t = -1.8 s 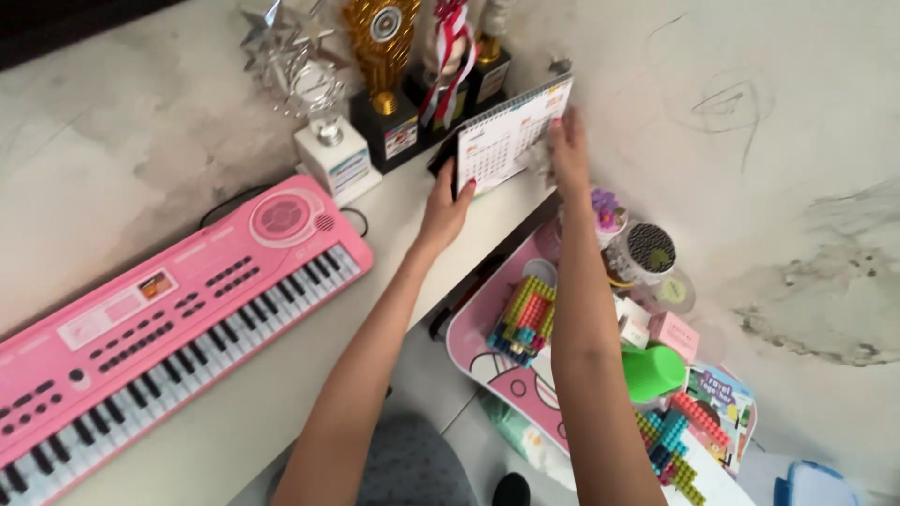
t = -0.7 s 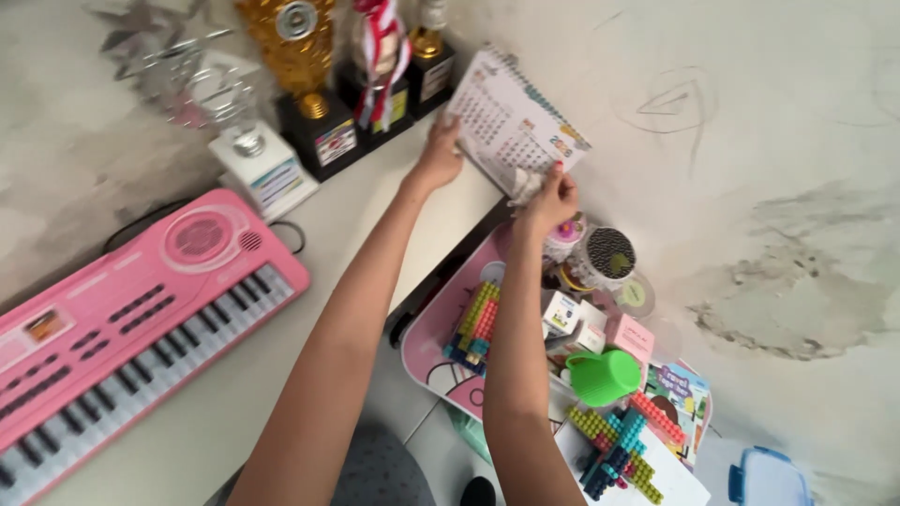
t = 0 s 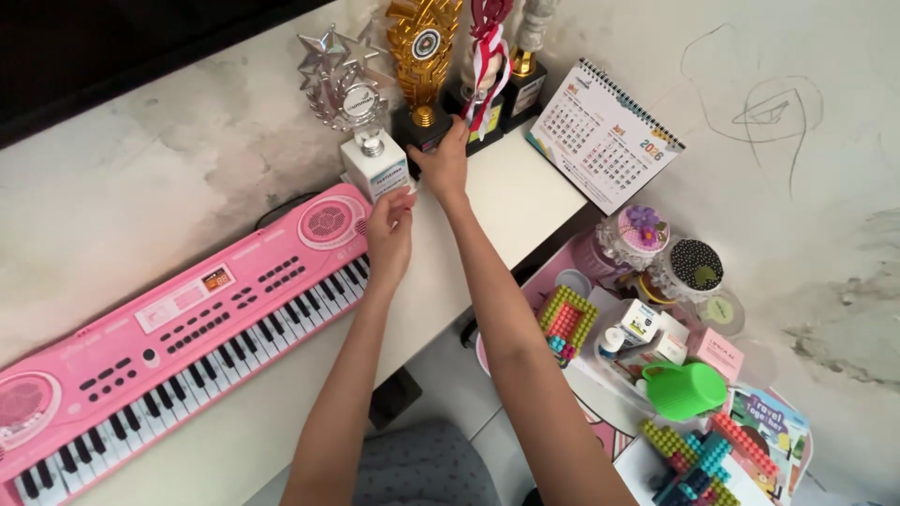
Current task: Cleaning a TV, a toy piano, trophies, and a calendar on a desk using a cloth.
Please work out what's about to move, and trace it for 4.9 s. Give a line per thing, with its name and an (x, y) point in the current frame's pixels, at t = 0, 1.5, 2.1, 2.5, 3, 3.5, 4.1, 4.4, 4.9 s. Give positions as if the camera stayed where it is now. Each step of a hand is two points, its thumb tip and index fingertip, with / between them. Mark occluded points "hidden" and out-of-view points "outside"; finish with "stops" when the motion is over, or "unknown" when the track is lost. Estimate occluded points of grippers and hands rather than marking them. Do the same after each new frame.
gold trophy with black base: (422, 87) (463, 279) (449, 247) (462, 277) (476, 291) (500, 327) (506, 358) (504, 336) (510, 334)
small white cloth: hidden (460, 304) (452, 303) (446, 302) (446, 253) (429, 343) (446, 301) (448, 311) (451, 327)
left hand: (406, 212)/(408, 191) (456, 324)/(425, 272) (438, 303)/(421, 275) (448, 325)/(418, 273) (451, 324)/(417, 275) (445, 317)/(423, 283) (453, 320)/(450, 298) (450, 321)/(435, 289) (443, 320)/(426, 282)
right hand: (408, 146)/(455, 111) (465, 323)/(468, 290) (395, 288)/(385, 257) (465, 339)/(445, 308) (468, 277)/(445, 256) (450, 385)/(428, 362) (422, 336)/(432, 305) (416, 329)/(415, 291) (456, 365)/(440, 340)

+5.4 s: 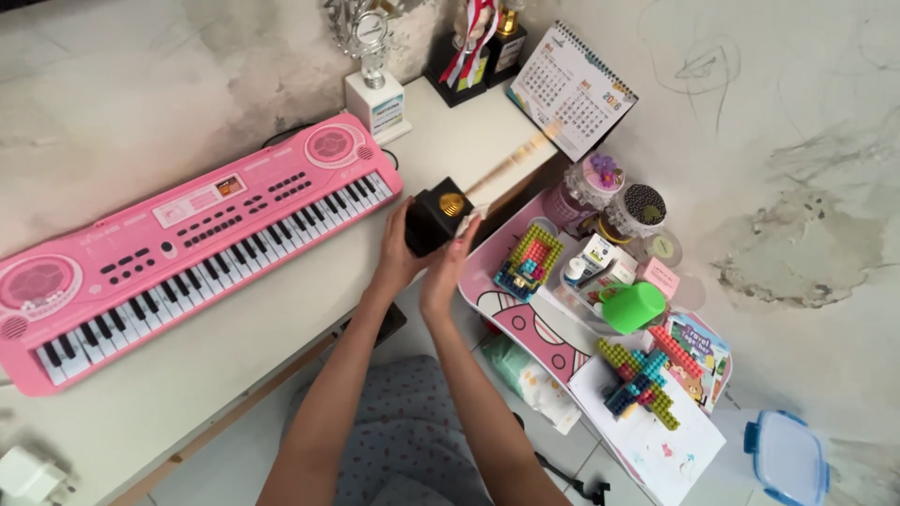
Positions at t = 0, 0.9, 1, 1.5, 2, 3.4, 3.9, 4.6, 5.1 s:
gold trophy with black base: (475, 188) (481, 201) (473, 188) (471, 200) (453, 171) (429, 156) (430, 149) (454, 39) (409, 27)
small white cloth: (468, 222) (473, 233) (474, 235) (476, 240) hidden hidden hidden (456, 112) (454, 105)
left hand: (441, 250)/(410, 195) (439, 251)/(409, 188) (439, 250)/(409, 189) (433, 253)/(409, 202) (432, 248)/(399, 206) (428, 248)/(393, 203) (431, 244)/(399, 199) (423, 144)/(403, 97) (389, 151)/(379, 122)
right hand: (462, 242)/(478, 219) (449, 153)/(427, 196) (449, 163)/(426, 194) (473, 237)/(474, 228) (437, 107)/(425, 80) (489, 254)/(467, 252) (479, 246)/(467, 240) (434, 112)/(468, 91) (403, 103)/(440, 75)

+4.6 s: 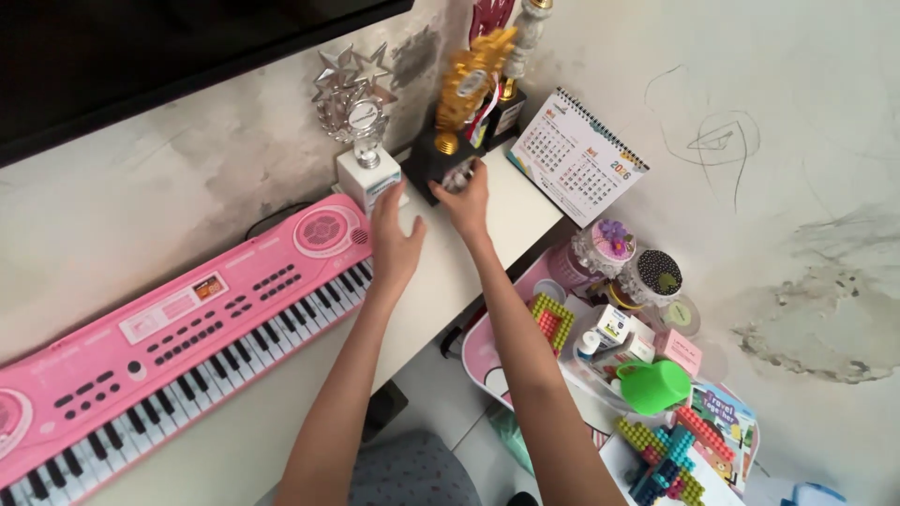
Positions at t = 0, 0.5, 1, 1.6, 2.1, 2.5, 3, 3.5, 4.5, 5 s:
gold trophy with black base: (453, 117) (404, 102) (422, 115) stops
red winged trophy with ribbon: (491, 28) (491, 28) (491, 28) (479, 69) (558, 186) outside outside (490, 487) (518, 480) (501, 450)
small white cloth: (456, 179) (453, 171) (451, 163) hidden hidden hidden (398, 347) (415, 343) (408, 281) (408, 308)
left hand: (423, 221)/(401, 176) (387, 229)/(375, 200) (386, 233)/(376, 205) (423, 226)/(420, 199) (446, 257)/(426, 212) (450, 340)/(416, 273) (423, 320)/(398, 287) (428, 325)/(396, 288) (446, 337)/(409, 284) (445, 349)/(411, 286)
right hand: (432, 180)/(467, 156) (399, 169)/(437, 138) (420, 159)/(447, 139) (447, 146)/(488, 124) (486, 228)/(515, 184) (451, 336)/(458, 263) (414, 360)/(400, 339) (444, 362)/(420, 346) (451, 269)/(444, 245) (460, 259)/(448, 243)

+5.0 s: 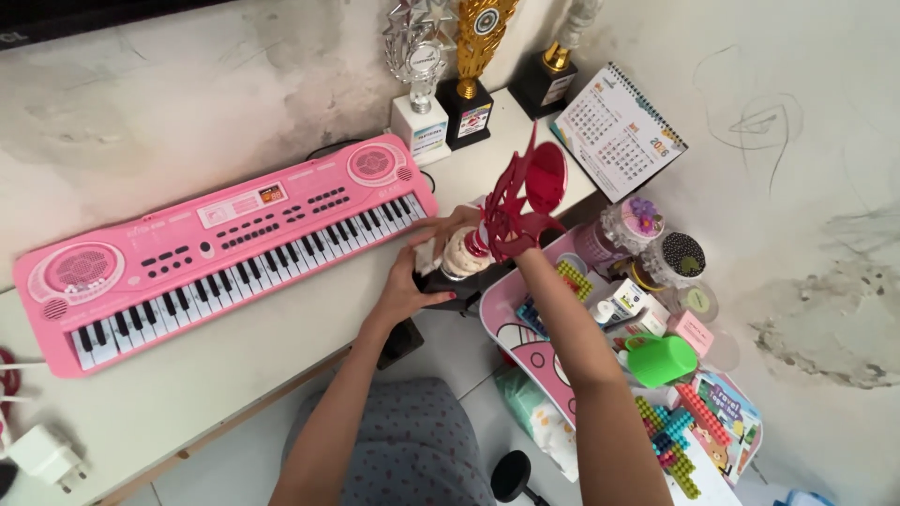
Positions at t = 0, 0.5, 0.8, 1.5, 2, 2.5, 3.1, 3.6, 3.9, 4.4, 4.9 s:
red winged trophy with ribbon: (480, 240) (470, 232) (469, 227) (471, 227) (464, 229) (469, 239) (471, 240) (469, 230) (473, 235) (468, 235) (462, 237)
small white cloth: (425, 257) (427, 274) (429, 288) (462, 255) (447, 254) (432, 252) (430, 260) (428, 268) (425, 258) (421, 246) (417, 236)
left hand: (454, 295)/(430, 234) (448, 293)/(421, 238) (443, 285)/(416, 233) (446, 290)/(417, 233) (444, 293)/(412, 238) (446, 301)/(417, 244) (448, 299)/(423, 243) (441, 291)/(420, 240) (442, 292)/(421, 243) (446, 295)/(416, 238) (440, 295)/(410, 238)
right hand: (480, 218)/(470, 202) (476, 294)/(465, 271) (463, 318)/(448, 299) (456, 291)/(452, 266) (479, 254)/(477, 225) (470, 217)/(448, 228) (465, 282)/(481, 263) (438, 284)/(436, 272) (432, 288)/(424, 260) (472, 219)/(461, 213) (460, 235)/(456, 223)

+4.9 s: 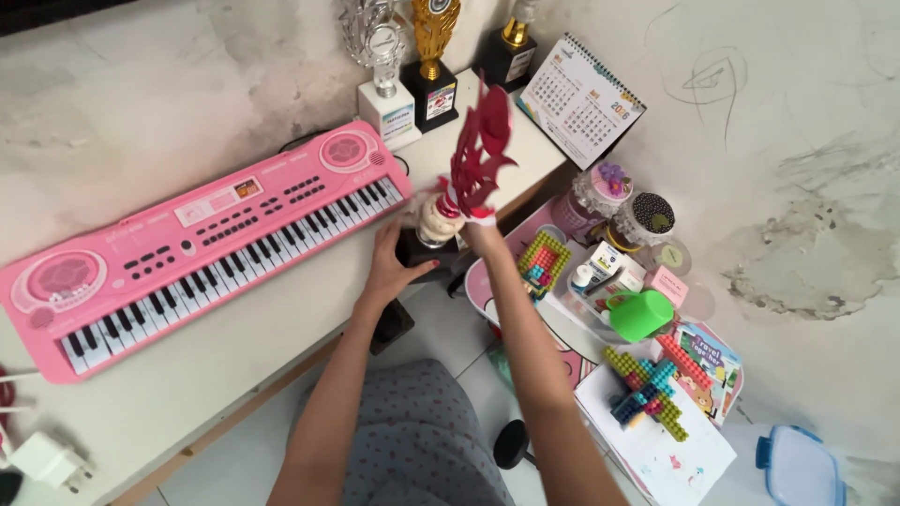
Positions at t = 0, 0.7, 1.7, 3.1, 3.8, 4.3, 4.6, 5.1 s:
red winged trophy with ribbon: (453, 204) (429, 205) (428, 206) (390, 216) (399, 220) (397, 217) (396, 200) (409, 211)
small white cloth: (411, 212) (435, 264) (445, 276) hidden hidden (442, 272) (447, 257) (448, 244)
left hand: (437, 264)/(403, 212) (423, 254)/(396, 212) (423, 255)/(397, 214) (417, 257)/(361, 228) (400, 260)/(371, 224) (403, 258)/(376, 223) (394, 250)/(380, 217) (404, 262)/(398, 227)
right hand: (451, 208)/(447, 197) (431, 284)/(421, 275) (447, 284)/(451, 273) (422, 286)/(424, 274) (415, 291)/(414, 286) (433, 299)/(426, 291) (445, 281)/(439, 284) (447, 224)/(429, 218)

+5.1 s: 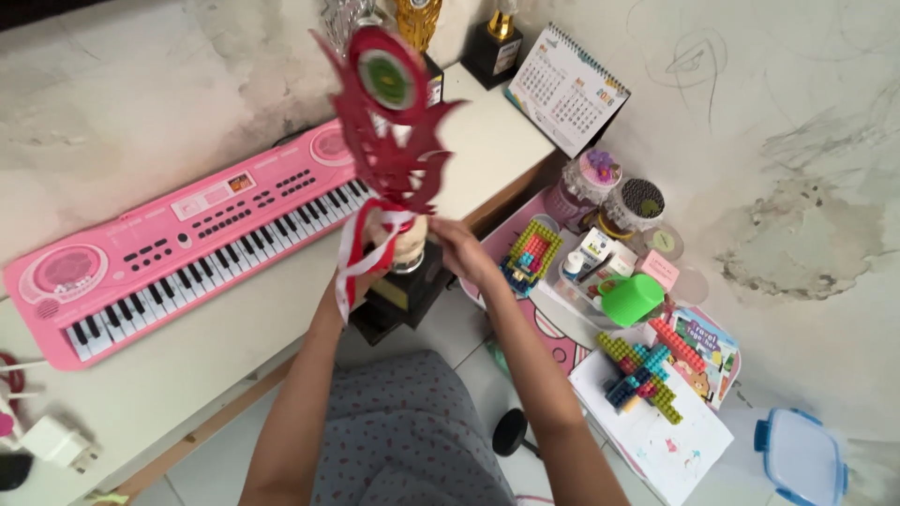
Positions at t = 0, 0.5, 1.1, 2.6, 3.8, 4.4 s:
red winged trophy with ribbon: (395, 212) (376, 182) (375, 170) (364, 152) (476, 156) (450, 169)
small white cloth: (436, 243) (437, 230) (435, 251) (467, 254) hidden (462, 258)
left hand: (392, 262)/(386, 228) (375, 234)/(360, 194) (386, 227)/(381, 203) (404, 211)/(373, 192) (443, 254)/(402, 189) (440, 243)/(394, 189)
right hand: (435, 224)/(417, 219) (443, 247)/(439, 232) (439, 271)/(430, 263) (472, 270)/(466, 259) (442, 252)/(498, 191) (463, 260)/(465, 236)

